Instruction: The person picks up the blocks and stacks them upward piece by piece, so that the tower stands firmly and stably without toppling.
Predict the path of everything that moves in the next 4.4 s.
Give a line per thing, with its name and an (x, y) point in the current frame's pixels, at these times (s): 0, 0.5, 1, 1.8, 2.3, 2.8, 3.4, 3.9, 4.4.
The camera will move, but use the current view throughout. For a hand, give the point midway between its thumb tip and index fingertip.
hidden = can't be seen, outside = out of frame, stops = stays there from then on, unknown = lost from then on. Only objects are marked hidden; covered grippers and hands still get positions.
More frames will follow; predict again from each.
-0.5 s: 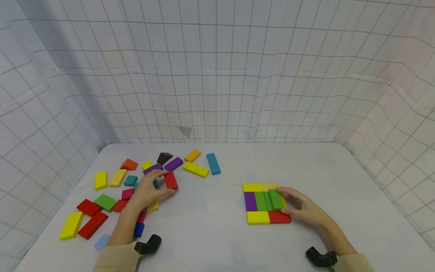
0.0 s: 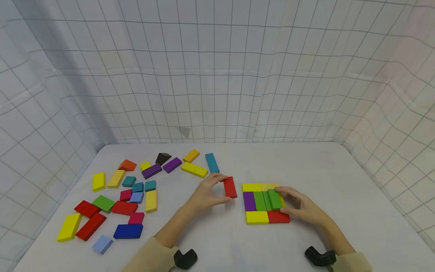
red rectangular block: (230, 187) (256, 200) stops
long yellow block: (194, 169) (194, 169) (194, 169) (194, 169) (194, 169) (194, 173) (244, 180) (265, 190) (266, 192)
left hand: (223, 188) (250, 200) (249, 201) (244, 195) (189, 169) (183, 174) (231, 183) (253, 191) (251, 193)

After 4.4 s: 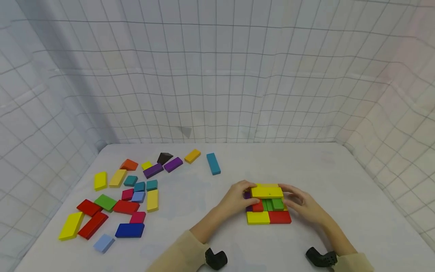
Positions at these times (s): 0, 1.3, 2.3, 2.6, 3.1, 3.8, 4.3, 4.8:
long teal block: (213, 163) (213, 164) (237, 174) (258, 192) (269, 202) stops
left hand: (252, 193) (212, 171) (221, 177) (240, 194) (253, 204) (251, 200) (251, 198) (243, 195)

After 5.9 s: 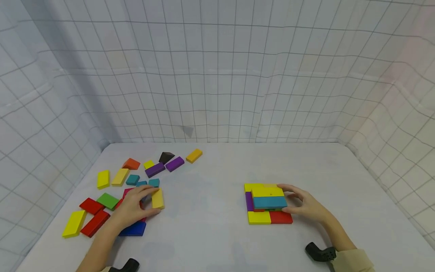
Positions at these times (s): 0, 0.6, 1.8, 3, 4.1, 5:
pale yellow block: (158, 199) (229, 187) (274, 195) stops
dark blue block: (134, 230) (134, 230) (134, 230) (134, 230) (145, 219) (165, 203)
magenta square block: (139, 216) (139, 216) (139, 216) (139, 216) (152, 209) (161, 207)
left hand: (155, 199) (224, 188) (268, 196) (181, 204) (144, 218) (163, 203)

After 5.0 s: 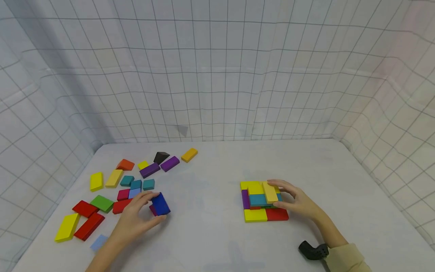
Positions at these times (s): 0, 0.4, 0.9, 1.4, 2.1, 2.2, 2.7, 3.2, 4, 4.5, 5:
dark blue block: (160, 204) (222, 192) (259, 193) (260, 193) stops
purple block: (170, 163) (170, 163) (170, 163) (170, 163) (170, 163) (170, 163) (170, 163) (171, 163) (213, 163) (259, 181) (265, 184)
left hand: (158, 204) (215, 194) (252, 193) (255, 194) (256, 194) (256, 194) (189, 161) (162, 165) (203, 166) (249, 181) (256, 185)

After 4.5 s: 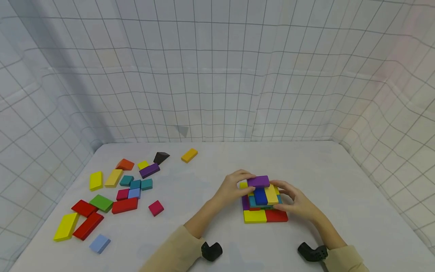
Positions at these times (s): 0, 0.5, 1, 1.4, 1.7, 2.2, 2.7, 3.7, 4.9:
dark purple block: (150, 171) (150, 171) (150, 171) (150, 171) (150, 171) (150, 171) (150, 171) (222, 177) (267, 196)
left hand: (248, 182) (255, 186) (255, 193) (255, 193) (248, 190) (163, 167) (141, 171) (210, 180) (256, 198)

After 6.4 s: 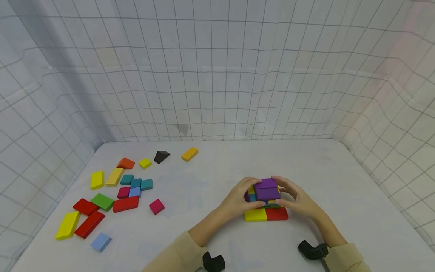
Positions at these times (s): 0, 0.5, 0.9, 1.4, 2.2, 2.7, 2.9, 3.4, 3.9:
orange-yellow block: (190, 154) (190, 154) (190, 154) (192, 154) (263, 177) (266, 181) stops
left hand: (256, 192) (223, 167) (184, 156) (185, 156) (251, 180) (255, 183) (255, 183) (215, 187) (128, 208)

